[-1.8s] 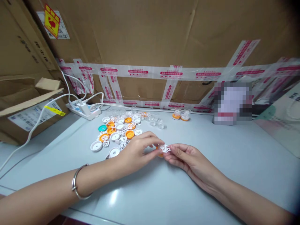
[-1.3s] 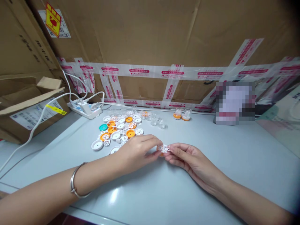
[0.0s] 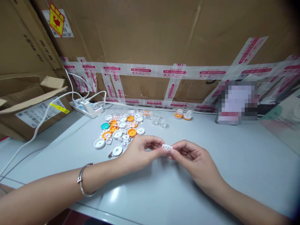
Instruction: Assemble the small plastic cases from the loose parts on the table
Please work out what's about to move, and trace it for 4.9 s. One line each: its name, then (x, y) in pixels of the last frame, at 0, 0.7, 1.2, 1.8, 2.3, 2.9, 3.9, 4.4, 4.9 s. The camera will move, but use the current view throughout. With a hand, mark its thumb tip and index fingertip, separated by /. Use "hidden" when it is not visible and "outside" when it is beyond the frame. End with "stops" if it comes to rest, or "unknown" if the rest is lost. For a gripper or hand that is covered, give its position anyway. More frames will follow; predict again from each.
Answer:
white printed figure insert: (167, 148) (159, 135) (163, 143) (166, 147) (164, 148) (163, 147) (165, 146) (165, 146) (162, 145)
clear plastic dome cover: (155, 122) (155, 122) (155, 122) (155, 122) (155, 122) (155, 122) (164, 143) (165, 145) (162, 143)
left hand: (169, 151)/(166, 150) (162, 139)/(164, 132) (164, 145)/(166, 143) (165, 150)/(166, 147) (163, 148)/(172, 148) (153, 123)/(156, 119) (167, 151)/(168, 141) (166, 151)/(167, 146) (163, 149)/(164, 145)
right hand: (168, 152)/(170, 152) (173, 143)/(171, 133) (164, 154)/(162, 146) (164, 154)/(161, 147) (163, 154)/(161, 147) (164, 154)/(162, 146) (165, 154)/(161, 147) (164, 153)/(161, 148) (162, 155)/(160, 147)

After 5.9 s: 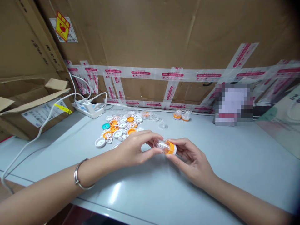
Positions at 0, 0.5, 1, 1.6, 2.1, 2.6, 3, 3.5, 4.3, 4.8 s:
white printed figure insert: (164, 146) (166, 135) (165, 136) (165, 135) (166, 144) (188, 118) (185, 118) stops
orange round case base: (171, 148) (168, 142) (168, 142) (166, 141) (160, 145) (184, 121) stops
clear plastic dome cover: (161, 144) (165, 132) (164, 133) (166, 132) (168, 143) (188, 116) (186, 117) stops
left hand: (162, 153)/(165, 142) (167, 152)/(165, 126) (172, 146)/(174, 144) (169, 144)/(172, 140) (164, 153)/(164, 136) (160, 147)/(161, 138) (160, 157)/(163, 154) (161, 167)/(162, 167) (136, 133)/(140, 136) (117, 148)/(114, 144)
right hand: (169, 156)/(169, 145) (172, 141)/(167, 138) (173, 144)/(171, 138) (171, 140)/(165, 136) (160, 148)/(161, 141) (183, 121)/(188, 120) (180, 120)/(188, 118) (174, 145)/(176, 148) (169, 157)/(166, 159) (169, 158)/(166, 160)

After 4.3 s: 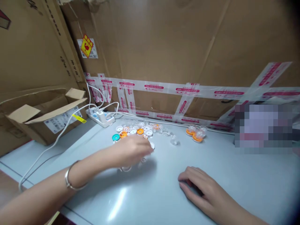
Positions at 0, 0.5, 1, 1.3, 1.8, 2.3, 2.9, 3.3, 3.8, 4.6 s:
white round case base: (126, 168) (126, 168) (126, 168) (126, 168) (126, 168) (126, 168) (126, 168) (129, 173) (176, 160) (174, 163)
small white plastic peg: hidden hidden hidden (122, 165) (156, 177) (177, 172) (175, 165) (174, 164) hidden hidden
left hand: (148, 153)/(152, 156) (127, 166)/(124, 161) (127, 174)/(126, 166) (115, 168)/(118, 169) (153, 171)/(154, 174) (177, 170)/(174, 165) (138, 163)/(138, 161) (131, 177)/(128, 171) (178, 167)/(178, 159) (176, 168)/(176, 161)
right hand: (183, 184)/(180, 186) (183, 185)/(180, 187) (182, 184)/(179, 185) (182, 183)/(179, 185) (183, 179)/(180, 175) (180, 172)/(177, 173) (178, 169)/(176, 165) (177, 170)/(175, 165) (181, 171)/(180, 162) (180, 166)/(175, 161)

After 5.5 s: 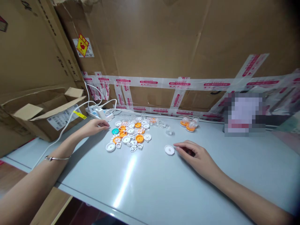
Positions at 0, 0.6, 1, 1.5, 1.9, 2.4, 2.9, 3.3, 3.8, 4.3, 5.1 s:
left hand: (110, 128)/(108, 128) (115, 126)/(114, 126) (114, 127)/(113, 127) (110, 129)/(110, 128) (111, 129)/(110, 129) (143, 138)/(143, 139) (167, 149)/(172, 149) (169, 150)/(172, 150) (171, 151)/(172, 150) (170, 153)/(171, 151) (163, 156)/(174, 155)
right hand: (177, 148)/(173, 148) (177, 147)/(173, 150) (177, 146)/(172, 148) (178, 147)/(173, 149) (179, 147)/(174, 149) (176, 150)/(172, 148) (174, 154)/(170, 148) (174, 154)/(170, 149) (174, 154)/(169, 149) (173, 153)/(170, 150) (177, 157)/(169, 155)

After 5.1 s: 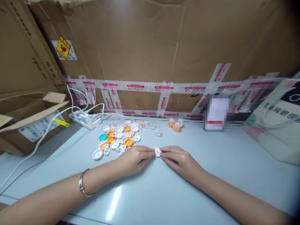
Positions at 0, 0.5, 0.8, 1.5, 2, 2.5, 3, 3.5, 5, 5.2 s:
left hand: (151, 158)/(161, 155) (150, 158)/(160, 154) (150, 160)/(160, 153) (150, 159)/(160, 153) (150, 159)/(160, 153) (150, 160)/(159, 153) (150, 160)/(158, 154) (146, 154)/(154, 148) (117, 144)/(119, 145) (117, 145)/(117, 146)

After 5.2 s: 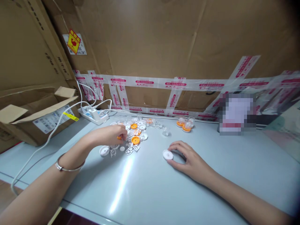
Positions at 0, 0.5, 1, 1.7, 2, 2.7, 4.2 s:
left hand: (124, 142)/(124, 143) (128, 144)/(128, 146) (125, 142)/(128, 145) (119, 139)/(121, 142) (120, 140)/(122, 142) (117, 140)/(120, 141) (162, 149)/(166, 149)

